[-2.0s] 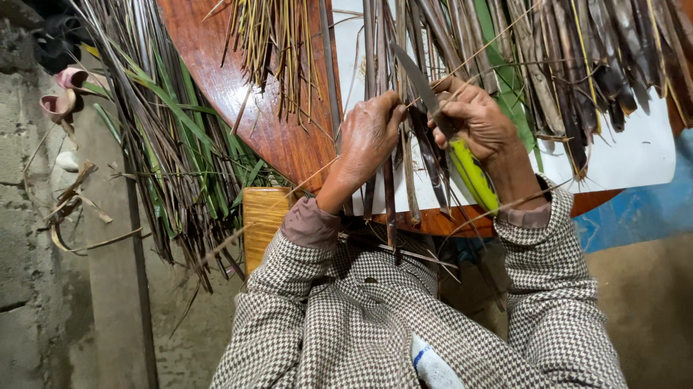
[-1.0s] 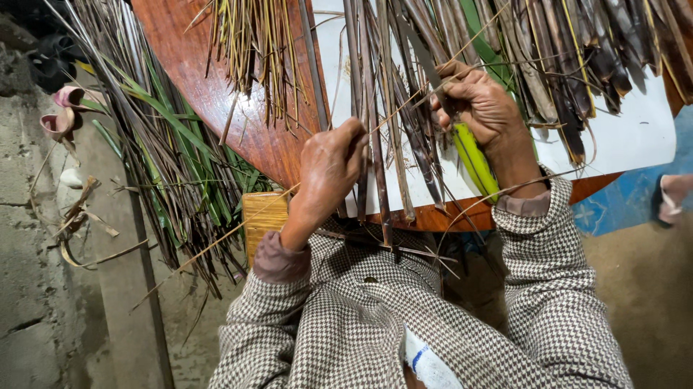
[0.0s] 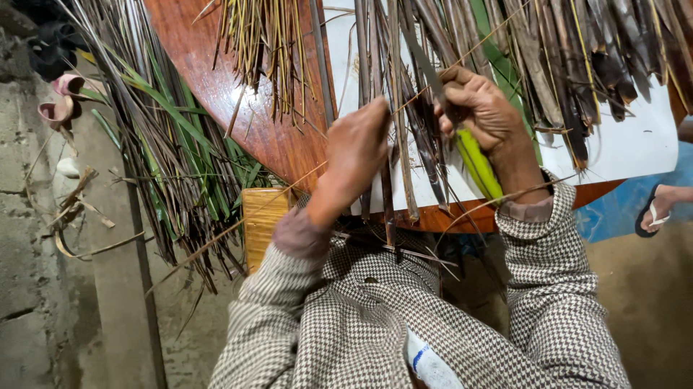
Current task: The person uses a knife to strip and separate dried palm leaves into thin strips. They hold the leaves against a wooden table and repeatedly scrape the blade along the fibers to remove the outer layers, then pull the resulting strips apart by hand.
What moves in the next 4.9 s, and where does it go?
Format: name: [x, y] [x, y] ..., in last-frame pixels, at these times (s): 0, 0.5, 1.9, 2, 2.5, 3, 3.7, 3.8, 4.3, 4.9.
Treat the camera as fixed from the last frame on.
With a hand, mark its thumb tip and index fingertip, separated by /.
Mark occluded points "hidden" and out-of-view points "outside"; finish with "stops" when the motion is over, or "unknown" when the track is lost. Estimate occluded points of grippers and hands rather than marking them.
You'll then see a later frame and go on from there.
knife with lime-green handle: [454, 121] [476, 105] [483, 97] [481, 98] [441, 129] [466, 108] [457, 122] stops
thin dried palm leaf strip: [384, 115] [362, 120] [315, 134] [305, 136] [380, 119] [354, 126] [386, 116] [398, 113] [398, 115] [435, 76]
left hand: [382, 116]/[384, 124] [364, 126]/[360, 125] [259, 168]/[256, 169] [246, 163]/[242, 168] [346, 145]/[346, 142] [307, 166]/[308, 174] [359, 144]/[357, 145] [378, 135]/[377, 138] [370, 143]/[371, 146] [412, 114]/[426, 109]
right hand: [447, 89]/[437, 77] [477, 67]/[473, 52] [490, 65]/[487, 60] [488, 68]/[483, 62] [434, 101]/[431, 83] [469, 74]/[465, 50] [452, 89]/[444, 56] [449, 94]/[438, 68] [453, 90]/[447, 67] [453, 87]/[450, 67]

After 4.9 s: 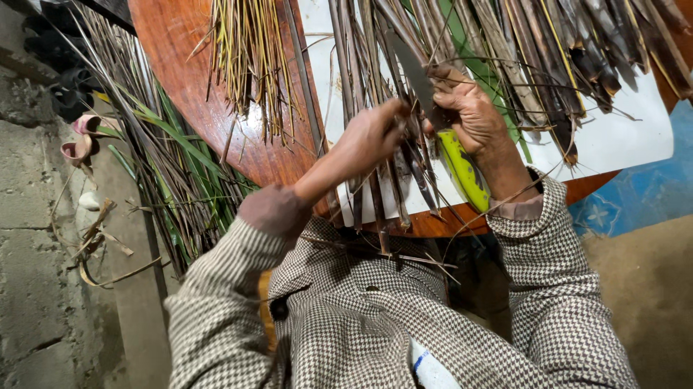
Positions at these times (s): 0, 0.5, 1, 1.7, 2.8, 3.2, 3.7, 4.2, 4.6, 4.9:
thin dried palm leaf strip: [417, 86] [420, 73] [383, 50] [397, 42] [420, 62] [437, 68] [437, 66] [399, 48] [386, 42] [386, 42]
left hand: [398, 125]/[411, 118] [416, 69]/[425, 68] [370, 39]/[376, 44] [394, 50]/[397, 60] [412, 75]/[424, 74] [421, 84]/[414, 98] [421, 84]/[413, 96] [396, 60]/[393, 72] [385, 53]/[385, 62] [385, 52]/[384, 62]
right hand: [435, 95]/[431, 76] [432, 95]/[421, 71] [430, 106]/[419, 89] [437, 97]/[433, 78] [438, 97]/[425, 66] [438, 90]/[430, 72] [443, 89]/[434, 70] [444, 90]/[438, 71] [432, 99]/[427, 83] [428, 102]/[423, 87]

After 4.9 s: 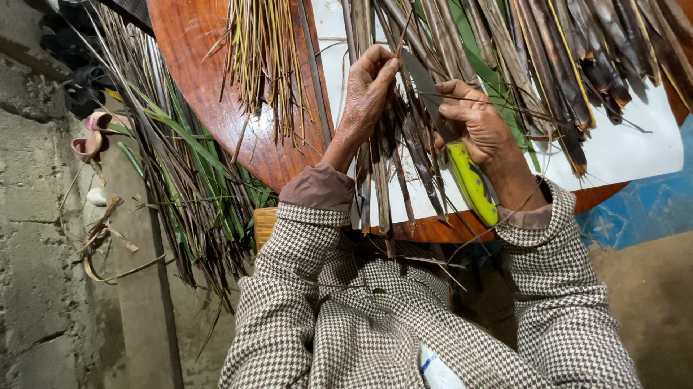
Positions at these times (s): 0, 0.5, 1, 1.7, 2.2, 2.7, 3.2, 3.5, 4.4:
knife with lime-green handle: [448, 136] [447, 140] [450, 135] [471, 121] [496, 105] [446, 139] [449, 137] [449, 135] [486, 113]
thin dried palm leaf strip: [398, 49] [402, 52] [431, 77] [454, 85] [462, 81] [433, 81] [436, 79] [440, 80] [461, 75]
left hand: [397, 59]/[396, 68] [399, 64]/[397, 72] [425, 95]/[434, 95] [427, 104]/[422, 108] [425, 102]/[419, 108] [427, 96]/[429, 94] [429, 97]/[437, 87] [426, 98]/[440, 90] [429, 97]/[419, 106]
right hand: [438, 108]/[433, 93] [433, 111]/[429, 96] [439, 106]/[430, 75] [464, 86]/[463, 81] [504, 67]/[498, 60] [432, 108]/[425, 93] [439, 103]/[430, 87] [440, 104]/[433, 91] [483, 75]/[480, 58]

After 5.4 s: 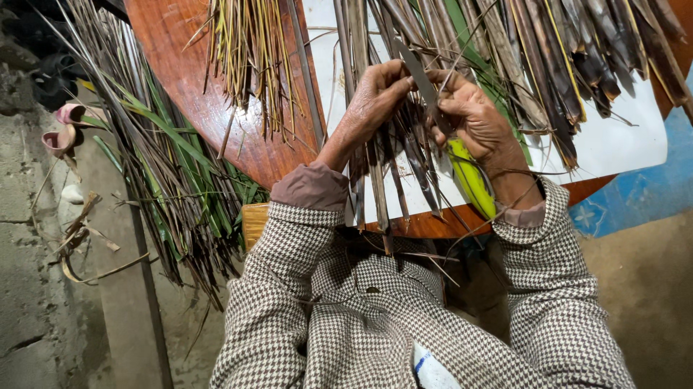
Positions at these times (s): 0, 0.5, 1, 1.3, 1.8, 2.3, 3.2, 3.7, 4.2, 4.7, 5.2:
knife with lime-green handle: [446, 132] [453, 126] [458, 121] [464, 117] [448, 127] [457, 121] [500, 99] [451, 127] [448, 127] [462, 116] [450, 126]
thin dried palm leaf strip: [431, 71] [441, 76] [445, 69] [448, 70] [446, 77] [443, 75] [464, 67] [444, 72] [441, 72] [446, 70] [446, 75]
left hand: [415, 76]/[428, 77] [423, 84]/[410, 100] [426, 87]/[414, 102] [427, 89]/[414, 102] [430, 91]/[442, 85] [425, 94]/[414, 102] [423, 100]/[413, 106] [430, 96]/[424, 104] [428, 96]/[436, 94] [427, 92]/[413, 105] [427, 91]/[432, 99]
right hand: [436, 101]/[424, 79] [445, 95]/[439, 76] [449, 91]/[442, 73] [455, 83]/[451, 67] [444, 97]/[438, 92] [451, 89]/[447, 77] [502, 62]/[500, 47] [444, 91]/[442, 83] [440, 94]/[433, 81] [459, 81]/[449, 65] [444, 95]/[434, 80]

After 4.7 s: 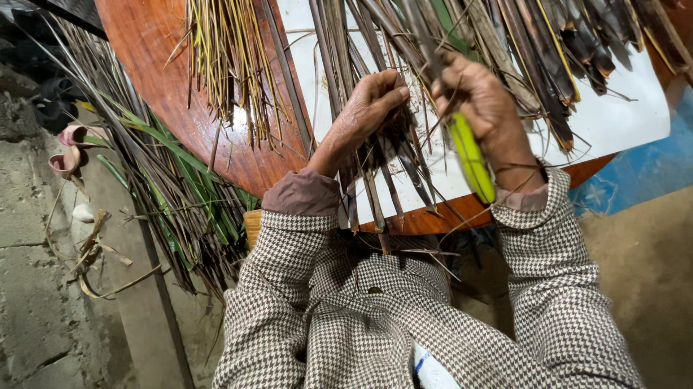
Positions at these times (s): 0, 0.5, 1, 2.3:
knife with lime-green handle: [450, 108] [438, 120] [435, 124] [431, 126]
left hand: [411, 88]/[397, 102] [411, 86]/[417, 94] [411, 83]/[424, 85] [409, 87]/[411, 89]
right hand: [443, 73]/[433, 57] [429, 89]/[417, 75] [426, 93]/[417, 78] [417, 98]/[408, 79]

